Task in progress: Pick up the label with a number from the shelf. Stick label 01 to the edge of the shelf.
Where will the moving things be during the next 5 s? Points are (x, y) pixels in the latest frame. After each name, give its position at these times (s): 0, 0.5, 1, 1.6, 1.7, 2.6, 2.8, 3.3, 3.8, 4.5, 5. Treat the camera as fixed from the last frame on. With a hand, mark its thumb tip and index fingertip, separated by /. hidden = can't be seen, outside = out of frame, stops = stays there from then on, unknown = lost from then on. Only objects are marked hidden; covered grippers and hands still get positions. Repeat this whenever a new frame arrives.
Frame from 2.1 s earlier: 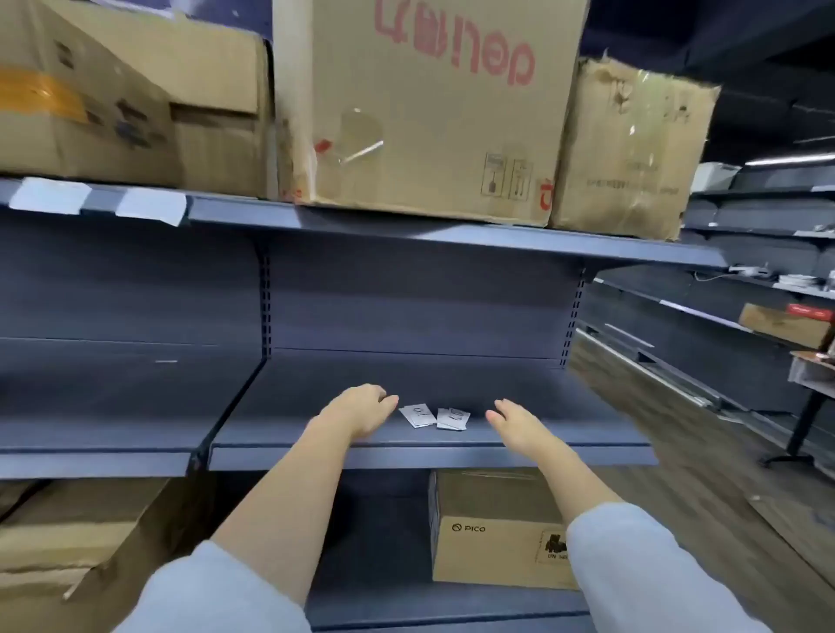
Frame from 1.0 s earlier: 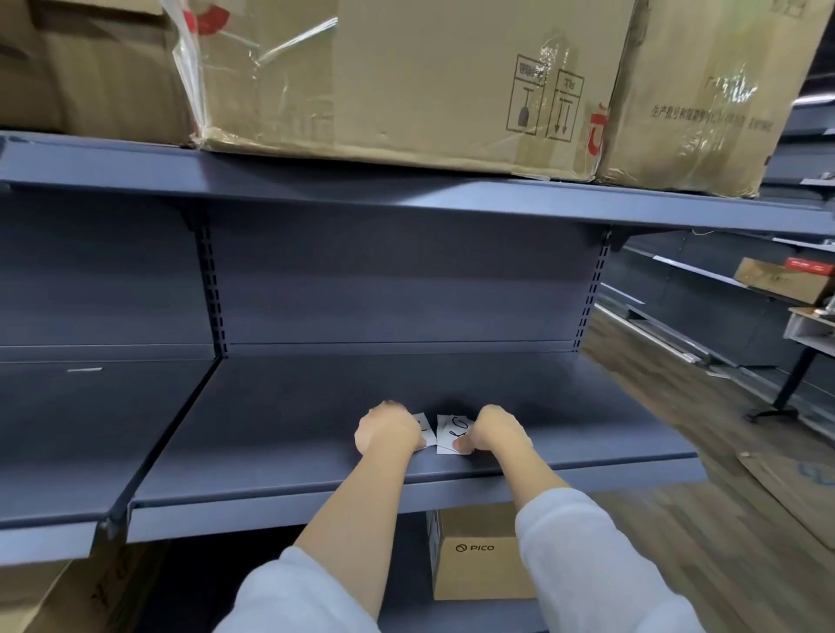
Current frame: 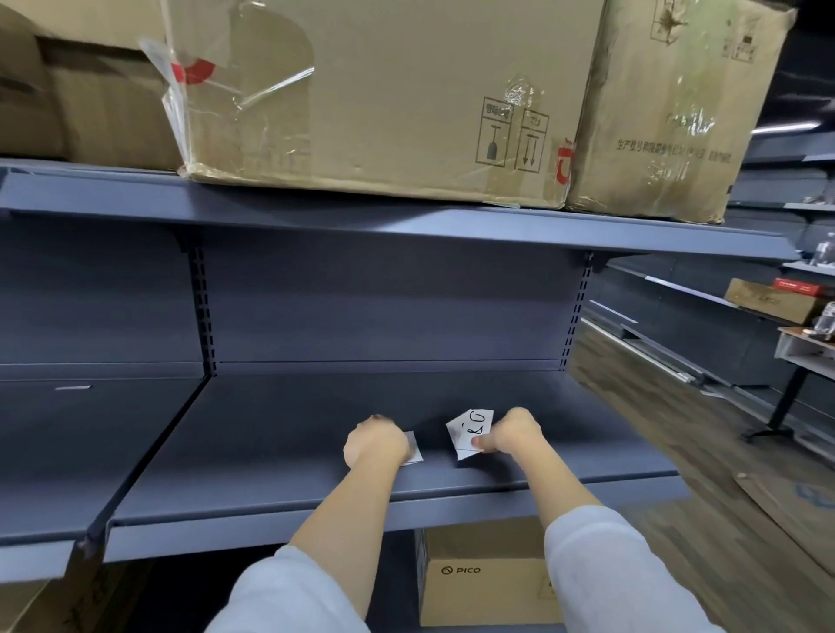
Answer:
white paper label 01: (412, 449) (419, 440) (419, 430) (639, 478) (717, 528) hidden hidden hidden hidden hidden hidden
white paper label 08: (472, 432) (521, 426) (521, 442) (766, 541) outside hidden hidden hidden hidden hidden hidden
left hand: (397, 448)/(387, 445) (403, 453)/(388, 440) (418, 437)/(394, 438) (635, 509)/(624, 506) (709, 563)/(691, 557) unknown
right hand: (470, 441)/(496, 432) (523, 435)/(540, 432) (518, 445)/(539, 448) (748, 555)/(757, 562) outside unknown

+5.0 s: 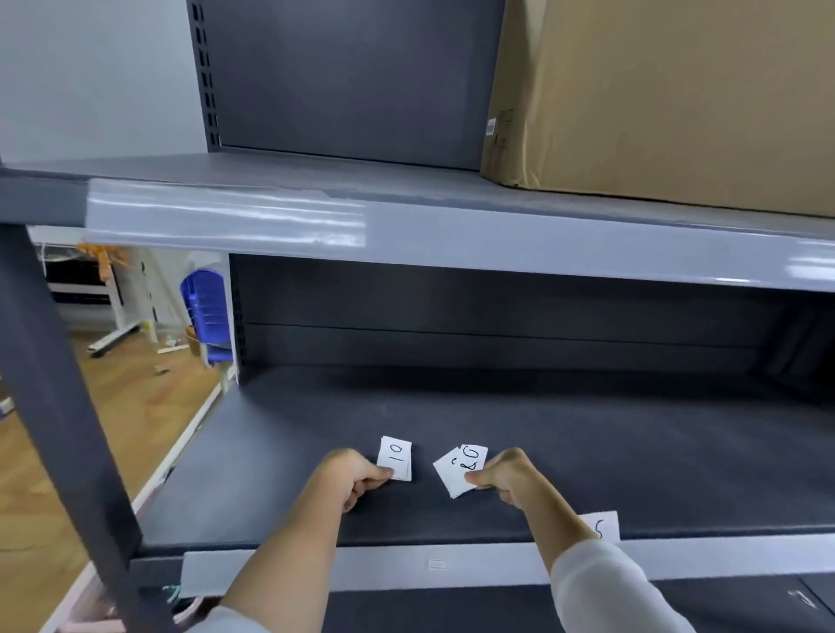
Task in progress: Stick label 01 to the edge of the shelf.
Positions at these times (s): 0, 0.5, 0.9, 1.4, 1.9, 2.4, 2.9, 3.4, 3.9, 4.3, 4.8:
white paper label 01: (395, 458) (391, 465) (395, 467) (395, 466) (395, 466) (393, 458) (409, 416) (439, 400) (441, 396) (432, 379) (387, 383)
left hand: (389, 482)/(379, 484) (375, 488)/(365, 483) (378, 487)/(363, 486) (358, 466)/(351, 473) (385, 474)/(367, 465) (379, 487)/(362, 487) (406, 444)/(405, 445) (438, 435)/(436, 437) (406, 422)/(408, 430) (312, 184)/(313, 166) (293, 199)/(317, 198)
right hand: (469, 479)/(477, 479) (472, 472)/(481, 465) (467, 472)/(481, 455) (470, 462)/(481, 450) (511, 455)/(516, 458) (516, 460)/(518, 463) (491, 448)/(501, 457) (453, 403)/(449, 406) (454, 398)/(451, 403) (445, 379)/(446, 384) (411, 377)/(424, 388)

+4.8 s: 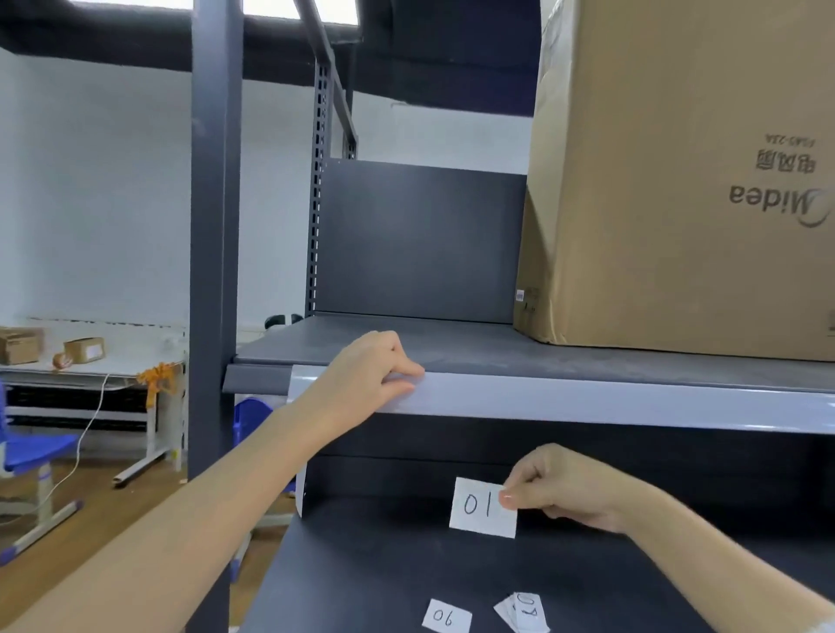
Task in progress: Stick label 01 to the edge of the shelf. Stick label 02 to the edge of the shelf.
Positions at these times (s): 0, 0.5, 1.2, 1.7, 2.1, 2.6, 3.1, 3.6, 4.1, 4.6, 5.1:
white paper label 01: (484, 506) (468, 339) (443, 374) (443, 376) (441, 382) stops
left hand: (415, 373)/(426, 369) (414, 364)/(427, 368) (403, 366)/(406, 370) (407, 368)/(407, 372) (406, 370)/(407, 375) (406, 370)/(406, 374) (401, 363)/(401, 371) (453, 443)/(450, 446) (564, 548)/(569, 558) (525, 555)/(529, 561) (490, 596)/(492, 599)
right hand: (497, 502)/(513, 510) (478, 334)/(480, 346) (448, 366)/(460, 376) (451, 355)/(454, 366) (450, 365)/(455, 375) (450, 366)/(453, 373) (469, 340)/(468, 352) (579, 436)/(577, 451) (712, 555)/(706, 571) (619, 567)/(617, 579) (538, 587)/(532, 581)

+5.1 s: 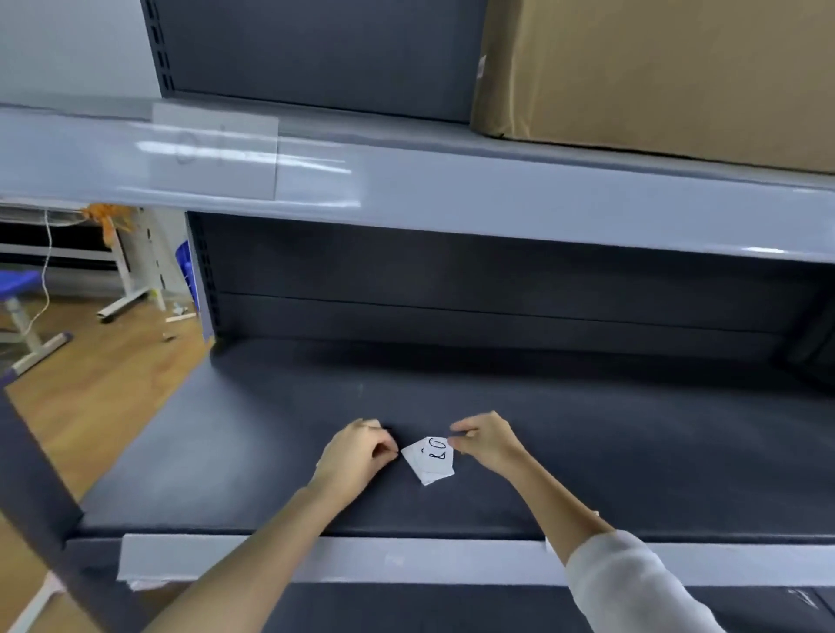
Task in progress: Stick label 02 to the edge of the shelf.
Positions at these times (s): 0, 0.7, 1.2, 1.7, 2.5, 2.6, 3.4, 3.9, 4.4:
white paper label 04: hidden hidden (424, 463) (424, 463) (428, 463) (428, 463) (488, 419) (489, 424) (498, 425)
white paper label 08: (436, 457) (441, 460) (500, 447) stops
left hand: (395, 444)/(398, 446) (399, 449)/(404, 451) (392, 444)/(397, 450) (387, 455)/(387, 458) (368, 448)/(373, 463) (367, 448)/(371, 463) (363, 449)/(369, 465) (358, 472)/(366, 463) (351, 451)/(365, 464)
right hand: (450, 436)/(450, 428) (454, 445)/(453, 450) (513, 430)/(515, 433) (451, 429)/(450, 428) (429, 453)/(428, 451) (431, 454)/(439, 445) (495, 414)/(507, 418) (500, 416)/(509, 409) (437, 442)/(460, 425)

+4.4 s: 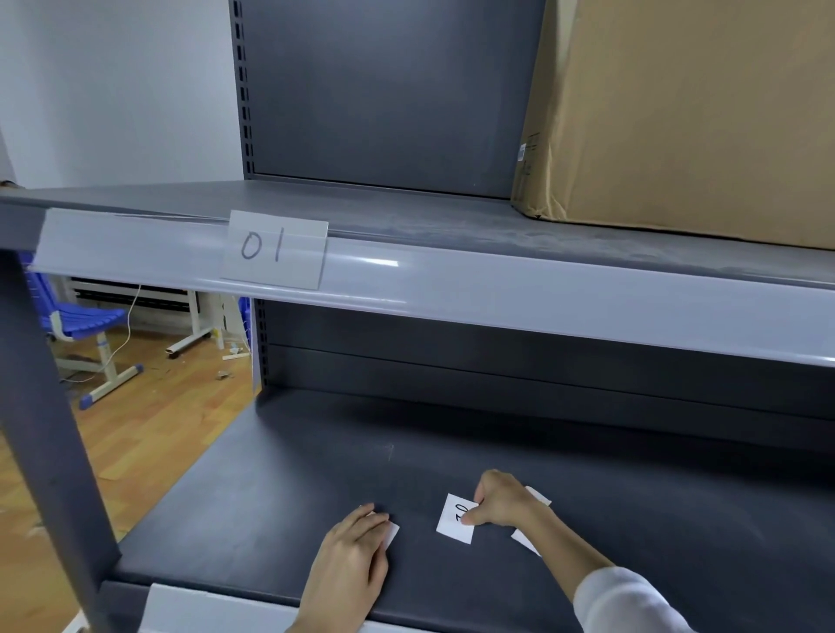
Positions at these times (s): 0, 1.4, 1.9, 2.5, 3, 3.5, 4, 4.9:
white paper label 02: (458, 518) (453, 533) (577, 576) outside outside outside outside outside
left hand: (374, 520)/(389, 535) (428, 532)/(433, 542) (447, 565)/(460, 575) (765, 513)/(770, 498) outside outside/(829, 320) (831, 289)/(832, 297) (819, 294)/(819, 305)
right hand: (465, 518)/(490, 503) (477, 521)/(476, 526) (602, 563)/(605, 575) outside outside outside outside outside

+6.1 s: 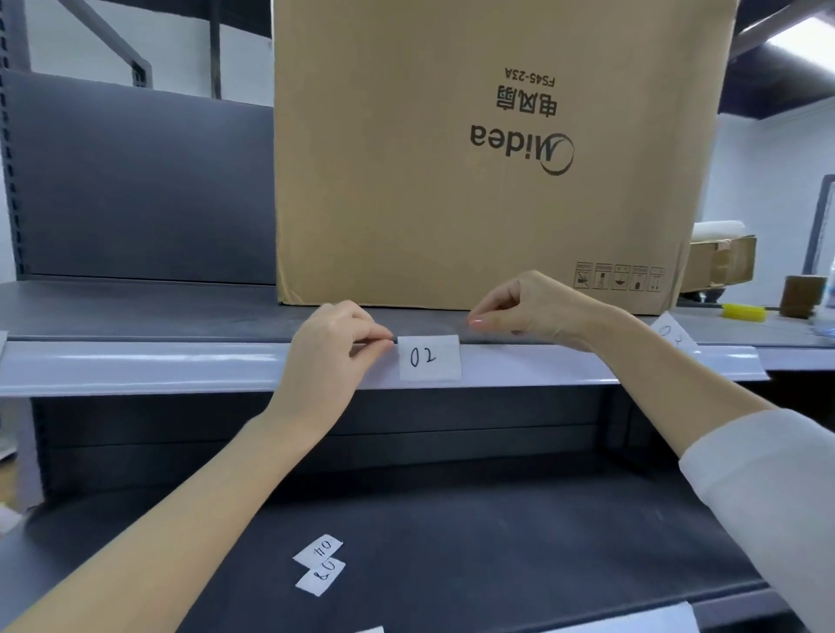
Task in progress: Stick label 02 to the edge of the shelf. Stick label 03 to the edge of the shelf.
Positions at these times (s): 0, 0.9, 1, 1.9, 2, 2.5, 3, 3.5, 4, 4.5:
white paper label 03: (673, 334) (673, 334) (673, 334) (673, 334) (673, 334) (666, 343) (679, 345) (686, 355) stops
left hand: (384, 341)/(392, 338) (774, 425)/(758, 375) (750, 409)/(736, 368) (654, 348)/(649, 346) (650, 345)/(648, 343) (642, 340)/(650, 344) (640, 341)/(649, 349) (639, 342)/(646, 348) (632, 341)/(639, 351) (632, 387)/(597, 353)
right hand: (465, 323)/(462, 329) (800, 448)/(782, 459) (794, 432)/(773, 440) (680, 333)/(679, 345) (674, 335)/(675, 347) (667, 333)/(664, 343) (676, 326)/(663, 334) (675, 334)/(663, 344) (674, 339)/(670, 349) (692, 329)/(667, 320)

